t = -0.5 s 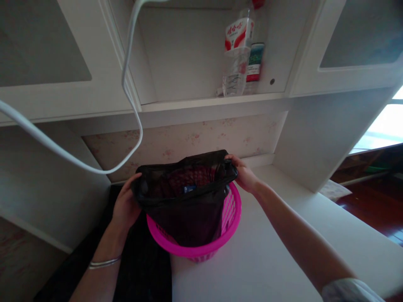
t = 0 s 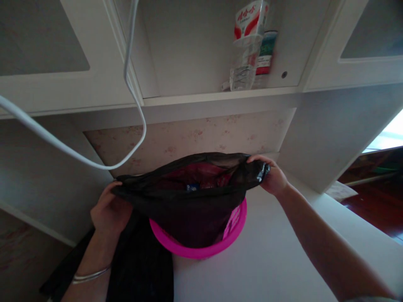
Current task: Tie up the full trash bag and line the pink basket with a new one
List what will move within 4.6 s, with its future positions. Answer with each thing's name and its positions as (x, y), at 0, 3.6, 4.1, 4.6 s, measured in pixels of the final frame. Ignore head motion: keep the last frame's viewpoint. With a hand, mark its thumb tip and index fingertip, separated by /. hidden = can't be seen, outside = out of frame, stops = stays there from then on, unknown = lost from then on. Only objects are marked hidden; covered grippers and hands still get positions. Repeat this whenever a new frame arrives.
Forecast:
filled black trash bag: (192, 206) hidden (203, 261) (197, 249)

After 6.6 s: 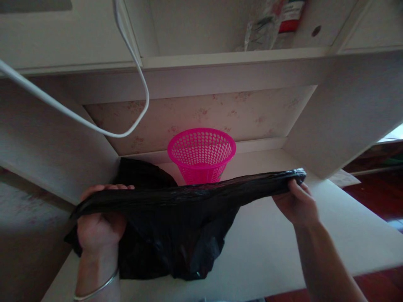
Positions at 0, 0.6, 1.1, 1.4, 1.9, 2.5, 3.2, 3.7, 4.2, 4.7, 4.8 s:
filled black trash bag: (196, 226) (198, 228) (199, 244) (201, 246) (202, 247) (203, 248) (204, 242) (200, 244) (201, 246) (207, 243) (208, 243)
left hand: (103, 194)/(101, 190) (149, 210)/(153, 186) (177, 203)/(177, 203) (186, 202)/(187, 206) (203, 215)/(203, 217) (212, 226)/(212, 223) (201, 207)/(195, 203) (201, 207)/(201, 201) (205, 230)/(219, 218) (203, 235)/(219, 219) (202, 236)/(219, 220)
right hand: (289, 180)/(286, 175) (268, 208)/(251, 182) (224, 216)/(217, 216) (228, 213)/(214, 214) (204, 210)/(202, 207) (207, 205)/(200, 202) (223, 210)/(209, 218) (206, 220)/(208, 221) (217, 225)/(202, 215) (218, 213)/(212, 208) (216, 212)/(213, 212)

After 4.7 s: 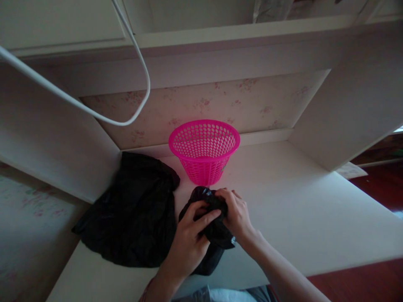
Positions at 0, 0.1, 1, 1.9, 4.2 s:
filled black trash bag: (210, 235) (212, 235) (214, 237) (216, 226) (286, 178)
left hand: (206, 227)/(223, 212) (205, 229)/(222, 213) (202, 225)/(220, 220) (211, 257)/(217, 259) (160, 219)/(160, 217)
right hand: (221, 206)/(215, 201) (219, 205)/(217, 204) (218, 205)/(211, 209) (236, 170)/(235, 178) (287, 156)/(291, 153)

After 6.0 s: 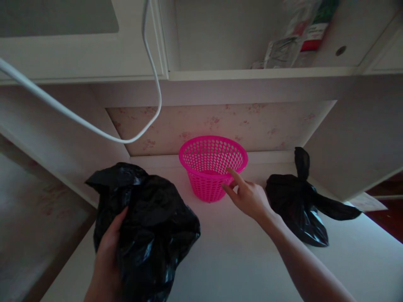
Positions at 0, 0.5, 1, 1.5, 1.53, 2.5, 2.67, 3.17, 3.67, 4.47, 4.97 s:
empty black trash bag: (146, 225) (138, 168) (166, 156) (195, 143) (196, 143) (180, 170) (182, 168) (194, 160) (189, 189) (217, 213) (213, 200)
pink plastic basket: (212, 168) (223, 178) (223, 196) (220, 216) stops
left hand: (139, 214)/(141, 206) (140, 156)/(140, 154) unknown
right hand: (224, 185)/(226, 170) (229, 196)/(229, 194) (234, 229)/(224, 229) (231, 139)/(255, 115) (229, 135)/(254, 111) (213, 199)/(214, 199) (226, 199)/(223, 199) (257, 158)/(239, 153) (236, 193)/(226, 192) (276, 200)/(270, 164) (260, 189)/(255, 167)

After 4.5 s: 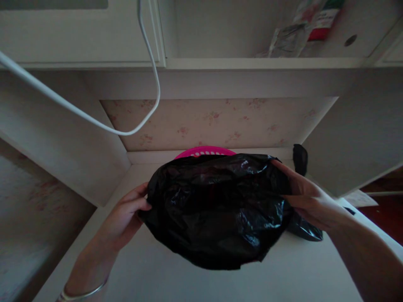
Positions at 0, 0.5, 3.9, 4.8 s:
empty black trash bag: (215, 210) (212, 196) (203, 199) (208, 190)
pink plastic basket: (205, 152) (205, 152) (205, 152) (209, 201)
left hand: (153, 207)/(158, 187) (164, 195)/(167, 182) (220, 276)/(221, 241) (195, 250)/(218, 239)
right hand: (275, 197)/(270, 161) (259, 186)/(255, 164) (236, 244)/(227, 243) (223, 243)/(219, 241)

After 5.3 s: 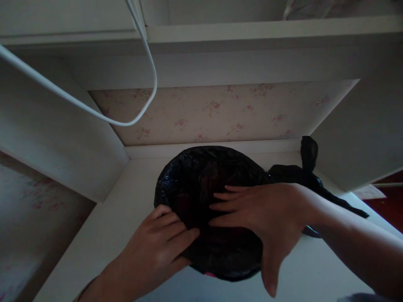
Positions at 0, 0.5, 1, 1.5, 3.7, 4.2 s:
empty black trash bag: (208, 208) (214, 206) (216, 212) (210, 217) hidden hidden
pink plastic basket: (211, 214) (215, 212) (216, 216) (209, 222) hidden hidden
left hand: (199, 247)/(201, 236) (187, 235)/(183, 243) (215, 266)/(212, 254) (170, 241)/(175, 250) unknown

